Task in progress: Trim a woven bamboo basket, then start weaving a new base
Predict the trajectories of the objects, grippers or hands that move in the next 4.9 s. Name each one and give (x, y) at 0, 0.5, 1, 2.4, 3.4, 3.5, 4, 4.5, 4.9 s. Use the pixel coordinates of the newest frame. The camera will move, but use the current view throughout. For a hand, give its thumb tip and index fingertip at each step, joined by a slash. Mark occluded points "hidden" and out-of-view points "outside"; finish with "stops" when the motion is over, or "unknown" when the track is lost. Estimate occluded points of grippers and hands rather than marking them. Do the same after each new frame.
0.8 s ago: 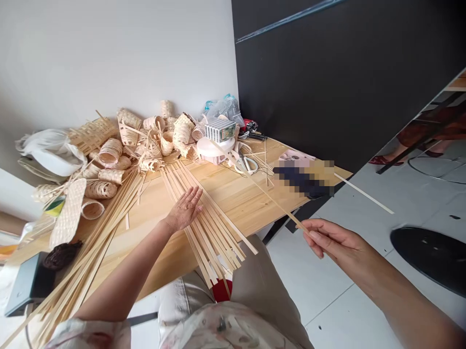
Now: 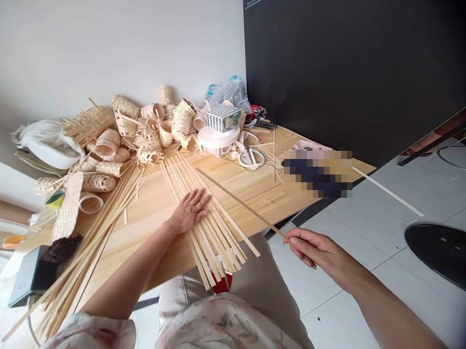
long flat bamboo strip: (269, 224) (273, 226) (327, 222) (296, 229) (315, 275) (312, 275) (305, 270) (338, 272) (352, 269)
right hand: (288, 234)/(284, 245) (284, 231)/(289, 247) (338, 239)/(331, 251) (317, 252)/(296, 247) (314, 274)/(316, 283) (312, 272)/(314, 282) (299, 267)/(307, 278) (327, 266)/(335, 279) (336, 264)/(352, 279)

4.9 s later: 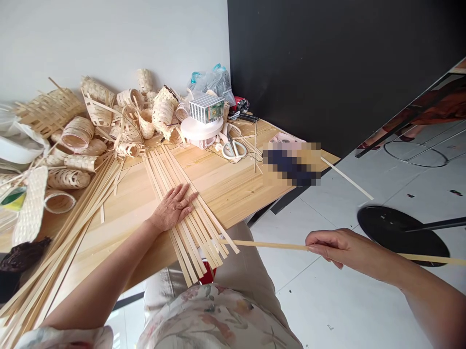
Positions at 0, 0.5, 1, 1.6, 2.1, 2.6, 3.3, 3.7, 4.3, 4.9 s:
long flat bamboo strip: (317, 249) (316, 251) (287, 253) (275, 254) (292, 265) (303, 274) (301, 276) (295, 254) (277, 246) (292, 244)
right hand: (305, 245)/(317, 258) (302, 247)/(316, 261) (280, 249)/(285, 258) (258, 250)/(261, 255) (263, 253)/(277, 267) (277, 260)/(283, 276) (272, 265)/(290, 282) (262, 249)/(276, 258) (255, 241)/(266, 249) (258, 243)/(269, 251)

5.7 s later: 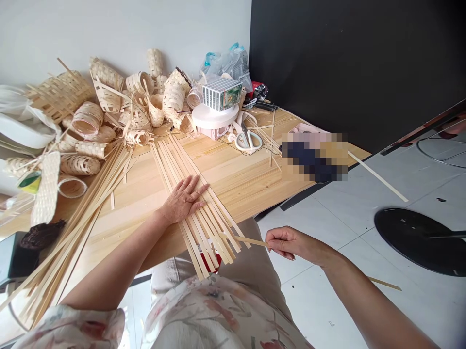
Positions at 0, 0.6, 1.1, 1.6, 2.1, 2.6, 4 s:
long flat bamboo strip: (293, 252) (305, 243) (302, 244) (287, 253) (294, 242) (279, 249) (276, 213)
right hand: (266, 242)/(272, 251) (268, 242)/(278, 250) (263, 242)/(278, 251) (255, 245)/(265, 255) (257, 245)/(266, 252) (249, 249)/(258, 256) (237, 227)/(237, 233)

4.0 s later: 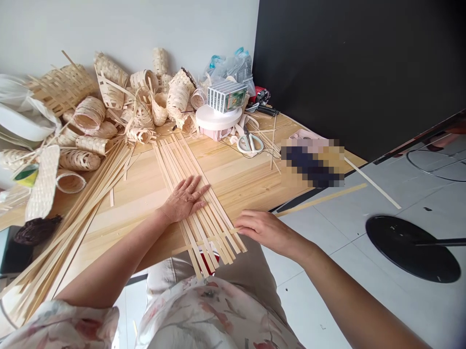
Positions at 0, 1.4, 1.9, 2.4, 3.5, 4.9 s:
long flat bamboo strip: (277, 215) (283, 233) (284, 232) (279, 221) (274, 212) (288, 267)
right hand: (238, 227)/(237, 233) (250, 235)/(246, 240) (251, 233)/(243, 236) (243, 228)/(240, 234) (243, 224)/(239, 228) (254, 247)/(252, 252)

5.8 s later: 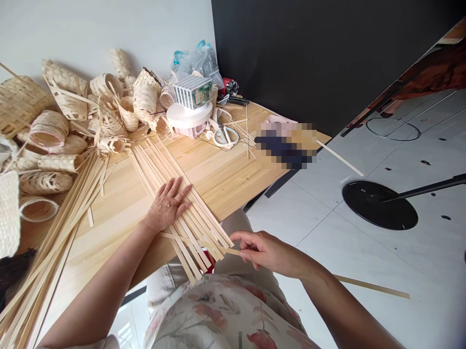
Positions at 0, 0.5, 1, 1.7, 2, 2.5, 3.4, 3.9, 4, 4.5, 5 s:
long flat bamboo strip: (271, 261) (281, 260) (284, 253) (248, 210) (246, 211) (236, 211) (203, 203) stops
right hand: (242, 251)/(229, 245) (248, 252)/(241, 253) (250, 248)/(245, 255) (224, 219)/(222, 228) (217, 224)/(215, 232) (229, 210)/(225, 218) (214, 201)/(210, 205) (219, 224)/(221, 234) (222, 223)/(225, 232) (229, 230)/(225, 224) (230, 222)/(225, 221)

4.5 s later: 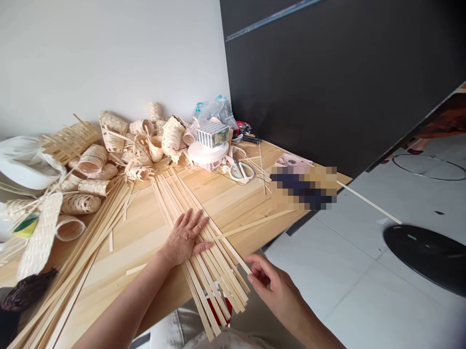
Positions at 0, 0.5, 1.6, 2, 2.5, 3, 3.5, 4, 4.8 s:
left hand: (210, 245)/(208, 218) (211, 248)/(208, 219) (210, 243)/(209, 219) (205, 236)/(208, 219) stops
right hand: (251, 273)/(245, 265) (251, 264)/(245, 262) (222, 228)/(219, 232) (215, 307)/(214, 324) outside/(201, 347) (207, 341)/(193, 335) (211, 340)/(194, 330) (230, 318)/(205, 315) (221, 319)/(212, 308)

